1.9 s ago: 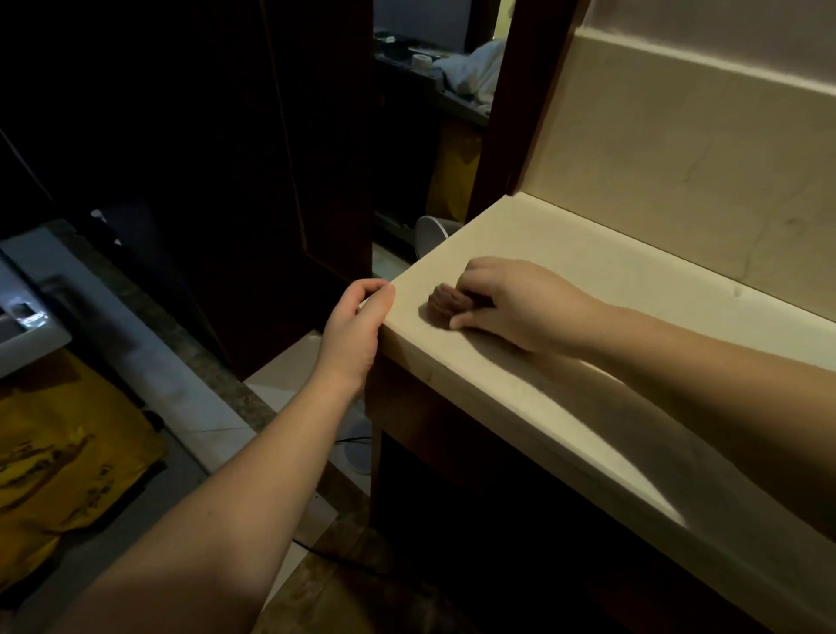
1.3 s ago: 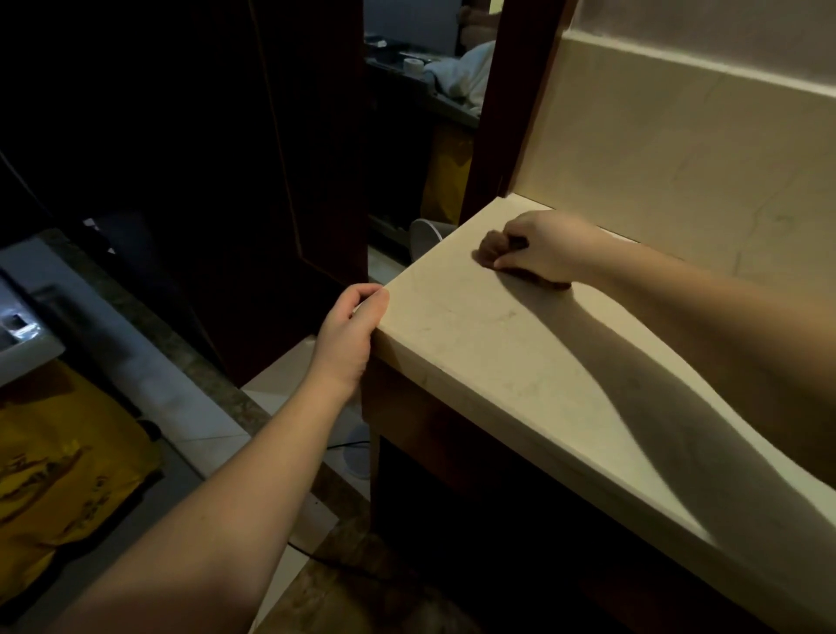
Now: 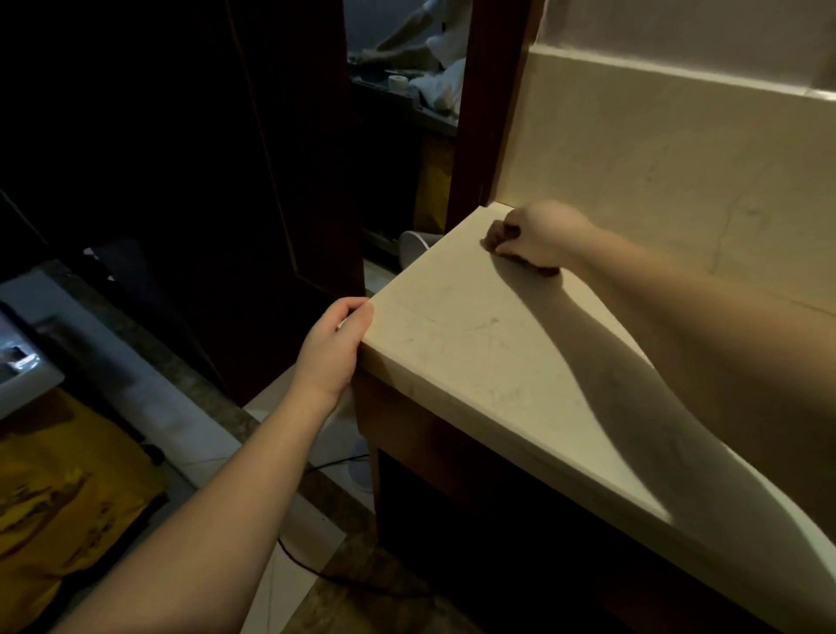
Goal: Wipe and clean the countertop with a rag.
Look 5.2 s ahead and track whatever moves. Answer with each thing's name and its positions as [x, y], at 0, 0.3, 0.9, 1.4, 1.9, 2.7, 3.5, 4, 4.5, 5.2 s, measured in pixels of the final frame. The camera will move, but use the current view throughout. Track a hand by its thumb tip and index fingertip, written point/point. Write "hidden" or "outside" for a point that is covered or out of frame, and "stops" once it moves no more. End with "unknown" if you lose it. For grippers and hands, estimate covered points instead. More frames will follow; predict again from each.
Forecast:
brown rag: [504, 235] [509, 235] [502, 224] [518, 227] [515, 234] [533, 238] [554, 217] [541, 230] [519, 250] [544, 253]
left hand: [368, 305]/[377, 299] [390, 278]/[385, 277] [410, 257]/[394, 276] [407, 263]/[395, 283] [407, 262]/[395, 279] [406, 261]/[393, 278] stops
right hand: [496, 247]/[515, 242] [502, 249]/[523, 245] [497, 237]/[516, 239] [516, 232]/[533, 231] [512, 243]/[535, 237] [534, 241]/[544, 237] [556, 220]/[557, 223] [539, 237]/[549, 242] [518, 262]/[538, 256] [537, 262]/[558, 259]

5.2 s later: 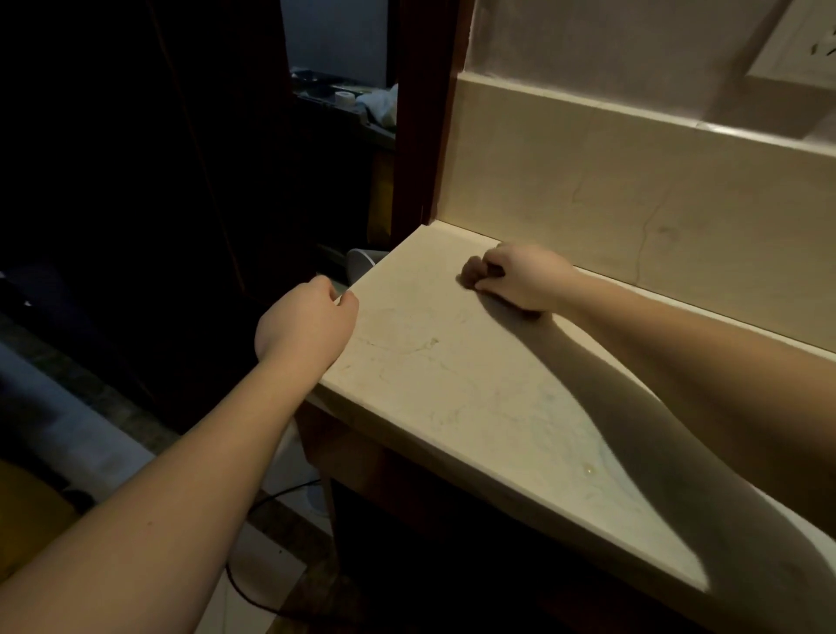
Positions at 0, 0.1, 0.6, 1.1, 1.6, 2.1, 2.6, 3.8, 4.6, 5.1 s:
brown rag: [481, 272] [471, 274] [434, 318] [411, 370] [409, 391] [452, 395] [485, 437] [478, 338] [500, 360] [507, 338]
left hand: [343, 287]/[329, 297] [340, 289]/[328, 298] [343, 290]/[327, 295] [342, 292]/[326, 294] [342, 291]/[327, 297] [341, 293]/[328, 300] [341, 292]/[325, 293] [351, 290]/[337, 291] [372, 303]/[346, 285] [372, 305]/[346, 287]
right hand: [475, 281]/[495, 277] [466, 282]/[485, 279] [432, 328]/[445, 321] [412, 385]/[428, 375] [409, 415]/[422, 401] [456, 412]/[465, 395] [478, 438]/[483, 427] [476, 351]/[489, 343] [496, 379]/[517, 368] [506, 353]/[528, 342]

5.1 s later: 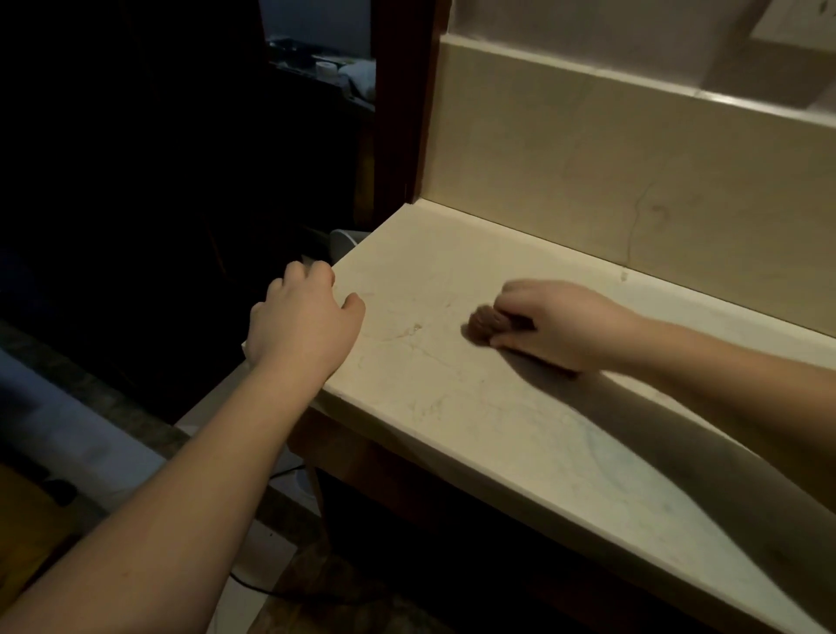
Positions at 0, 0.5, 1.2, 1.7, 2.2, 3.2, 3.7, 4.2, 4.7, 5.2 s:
brown rag: [494, 323] [508, 280] [543, 272] [521, 235] [522, 229] [553, 242] [557, 259] [553, 293] [545, 329] [543, 342]
right hand: [493, 338]/[516, 327] [505, 289]/[528, 286] [541, 279]/[565, 279] [522, 236]/[513, 236] [527, 232]/[518, 232] [552, 247]/[550, 243] [553, 266]/[576, 263] [549, 304]/[575, 299] [538, 344]/[564, 336] [539, 352]/[566, 348]

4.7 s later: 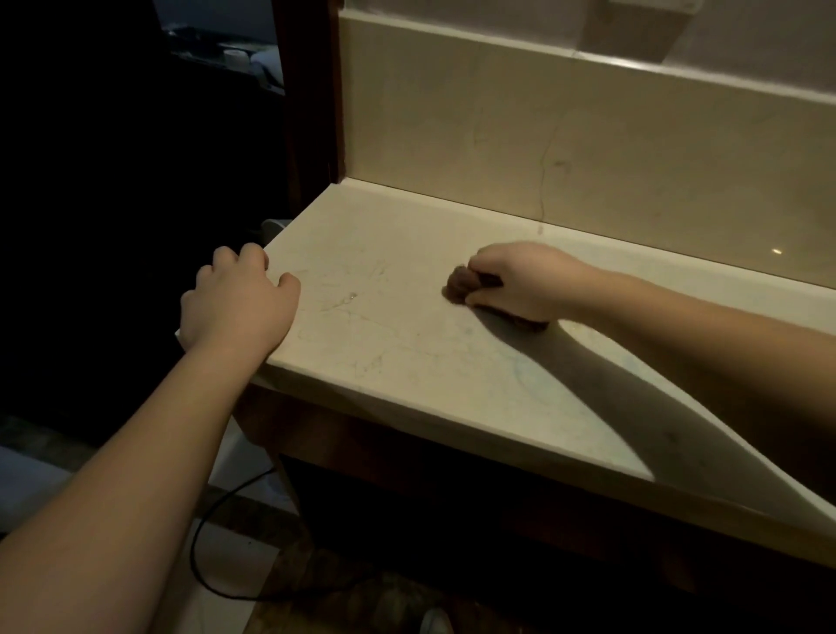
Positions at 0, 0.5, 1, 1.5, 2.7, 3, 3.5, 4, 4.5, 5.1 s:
brown rag: [469, 281] [469, 292] [460, 298] [423, 333] [483, 271] [488, 268] [482, 223] [484, 208] [481, 210] [503, 211]
left hand: [284, 271]/[254, 253] [284, 272]/[254, 254] [282, 273]/[253, 256] [281, 274]/[251, 254] [429, 302]/[415, 298] stops
right hand: [466, 295]/[486, 284] [466, 301]/[489, 295] [456, 308]/[478, 304] [420, 348]/[442, 338] [485, 286]/[498, 271] [490, 278]/[511, 263] [485, 231]/[499, 223] [484, 217]/[487, 215] [486, 212]/[478, 213] [507, 215]/[502, 215]

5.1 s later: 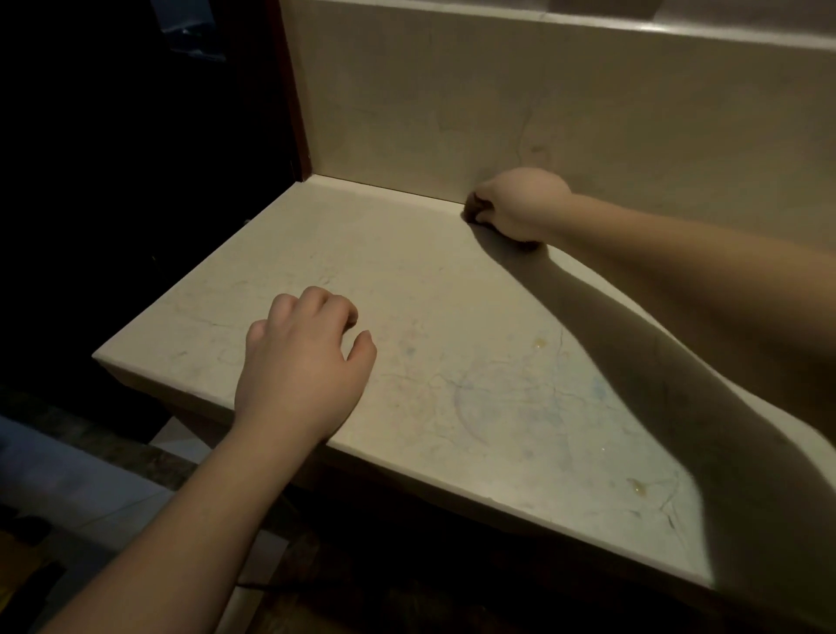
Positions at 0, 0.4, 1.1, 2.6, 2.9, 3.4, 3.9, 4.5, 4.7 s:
brown rag: [475, 207] [522, 244] [469, 239] [452, 405] [527, 299] [482, 315] [447, 380] [436, 421] [448, 427]
right hand: [478, 211]/[476, 210] [525, 249]/[543, 247] [471, 250]/[493, 240] [454, 431]/[468, 420] [524, 310]/[539, 308] [477, 327]/[497, 322] [447, 393]/[452, 373] [442, 435]/[450, 417] [456, 440]/[460, 424]

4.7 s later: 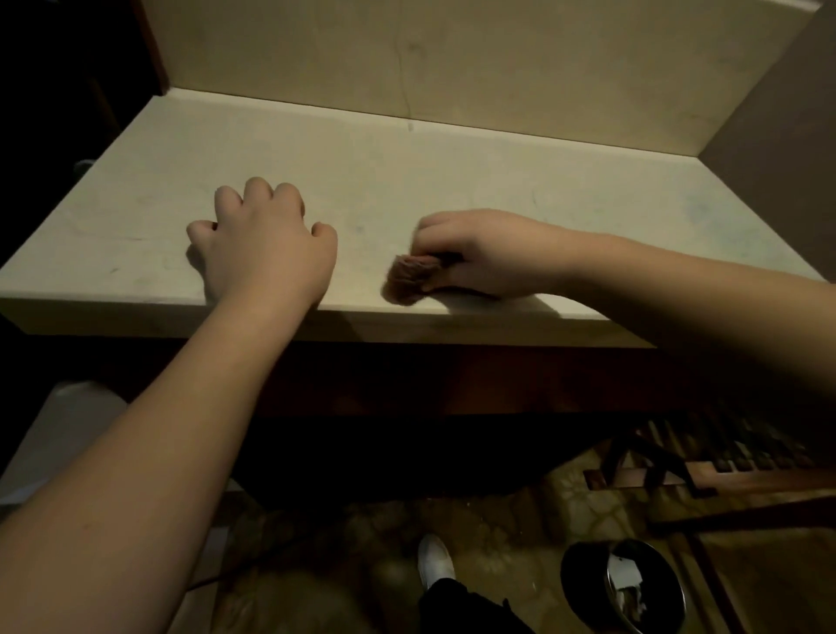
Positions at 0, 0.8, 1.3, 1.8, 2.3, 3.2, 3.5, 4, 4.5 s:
brown rag: [414, 275] [438, 274] [474, 194] [447, 147] [441, 127] [451, 121] [521, 172] [478, 169] [460, 151]
left hand: [314, 219]/[292, 206] [327, 198]/[315, 209] [423, 212]/[404, 216] stops
right hand: [424, 280]/[423, 270] [448, 274]/[435, 265] [482, 203]/[487, 192] [454, 154]/[461, 149] [448, 133]/[444, 128] [464, 120]/[449, 122] [527, 172]/[532, 169] [484, 177]/[491, 171] [466, 160]/[475, 155]

